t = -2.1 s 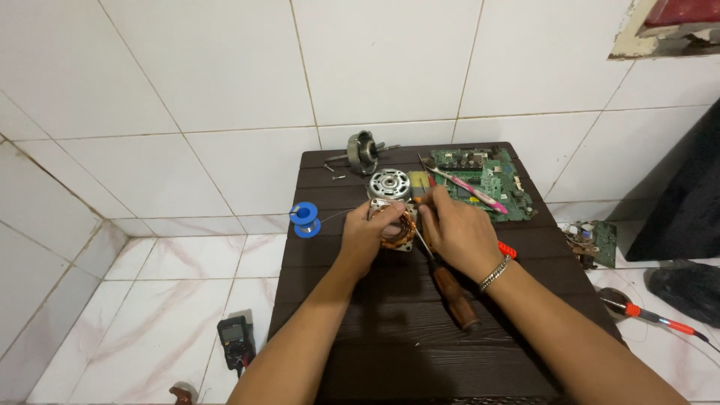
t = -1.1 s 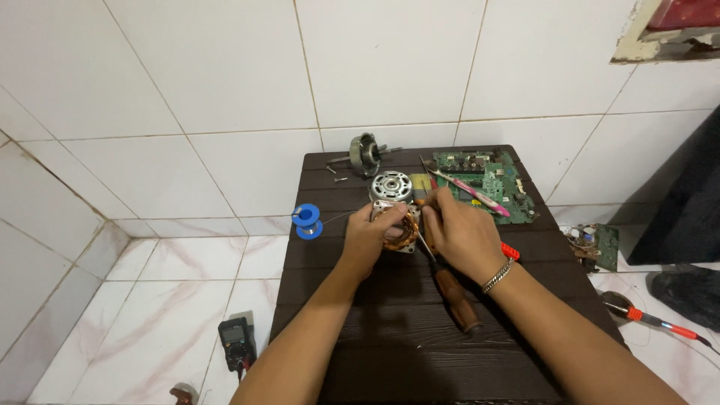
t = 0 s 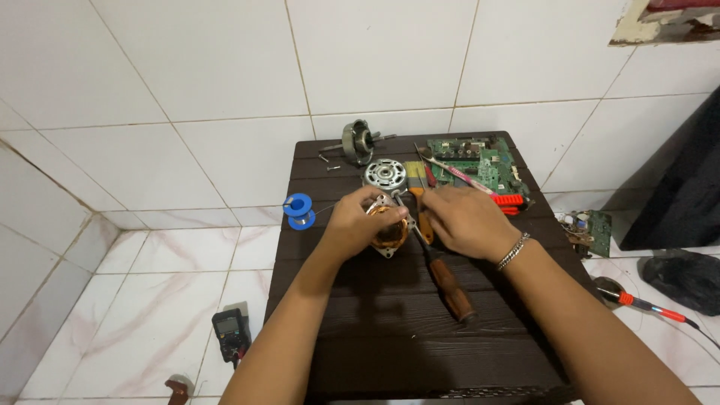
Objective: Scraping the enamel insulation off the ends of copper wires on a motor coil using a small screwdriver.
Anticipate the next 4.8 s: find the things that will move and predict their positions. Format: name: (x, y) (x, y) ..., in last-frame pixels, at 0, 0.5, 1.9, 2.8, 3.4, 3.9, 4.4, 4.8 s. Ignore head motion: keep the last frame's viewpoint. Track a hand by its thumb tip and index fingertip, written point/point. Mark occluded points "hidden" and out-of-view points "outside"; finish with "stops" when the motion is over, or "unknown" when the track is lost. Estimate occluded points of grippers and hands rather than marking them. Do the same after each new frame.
red utility knife: (504, 200) (499, 193) (506, 222) (511, 235) (512, 239) stops
left hand: (409, 217)/(394, 205) (413, 208)/(396, 202) (420, 218)/(404, 204) stops
right hand: (429, 215)/(428, 203) (431, 220)/(425, 211) (426, 230)/(434, 232) stops

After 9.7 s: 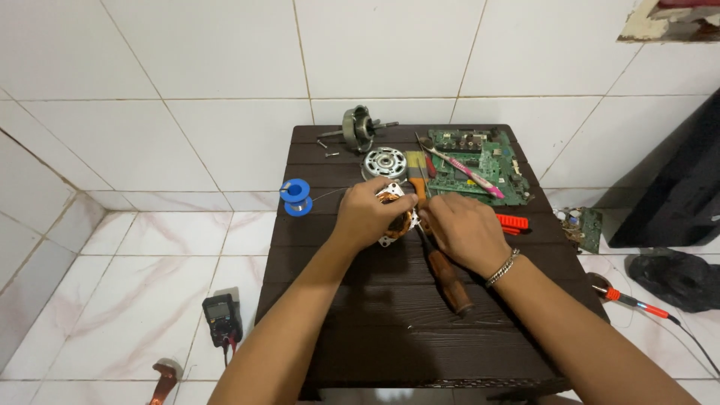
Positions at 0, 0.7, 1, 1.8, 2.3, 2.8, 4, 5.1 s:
red utility knife: (510, 222) (510, 219) (511, 219) (520, 214) (516, 209) (514, 204) (517, 210) (521, 217)

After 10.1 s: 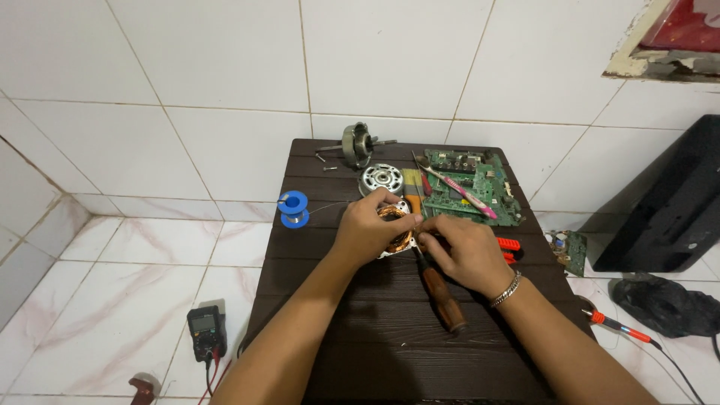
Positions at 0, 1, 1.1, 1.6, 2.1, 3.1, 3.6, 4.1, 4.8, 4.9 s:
red utility knife: (507, 244) (506, 239) (504, 236) (505, 239) (516, 245) (471, 218) (456, 232) (433, 228) (496, 231) (496, 231)
left hand: (421, 224)/(399, 208) (408, 205)/(400, 208) (408, 205)/(400, 208) (408, 206)/(399, 206) (411, 207)/(396, 203) (404, 214)/(401, 216) (408, 205)/(400, 213) (402, 199)/(394, 214) stops
right hand: (426, 237)/(425, 230) (425, 241)/(421, 221) (426, 244)/(420, 227) (429, 250)/(433, 244) (441, 230)/(440, 225) (445, 219)/(448, 206) (434, 230)/(443, 218) (431, 236)/(426, 225) (415, 240)/(422, 229) (417, 240)/(420, 227)

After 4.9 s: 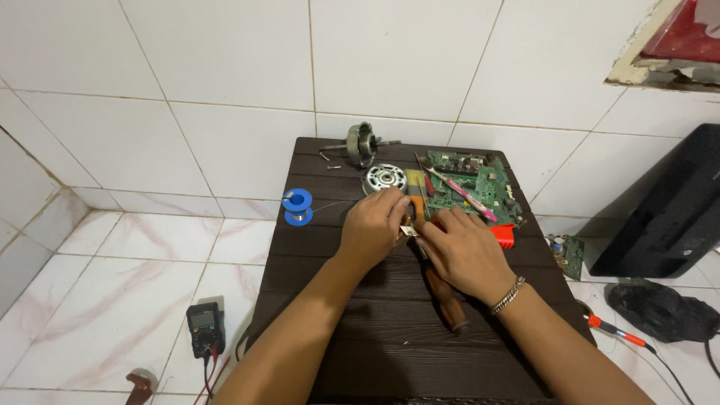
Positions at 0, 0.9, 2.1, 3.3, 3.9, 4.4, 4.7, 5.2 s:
red utility knife: (499, 233) (523, 238) (537, 243) (517, 250) (516, 233) (526, 249) stops
left hand: (408, 197)/(400, 211) (400, 186)/(398, 199) (414, 197)/(401, 187) (406, 253)/(413, 200) (406, 251)/(415, 201) (406, 256)/(420, 200) (404, 252)/(424, 204) (405, 253)/(425, 204)
right hand: (420, 240)/(423, 228) (439, 224)/(445, 207) (467, 208)/(478, 184) (436, 235)/(437, 229) (431, 239)/(439, 241) (439, 229)/(443, 221) (437, 220)/(438, 215) (437, 224)/(440, 221)

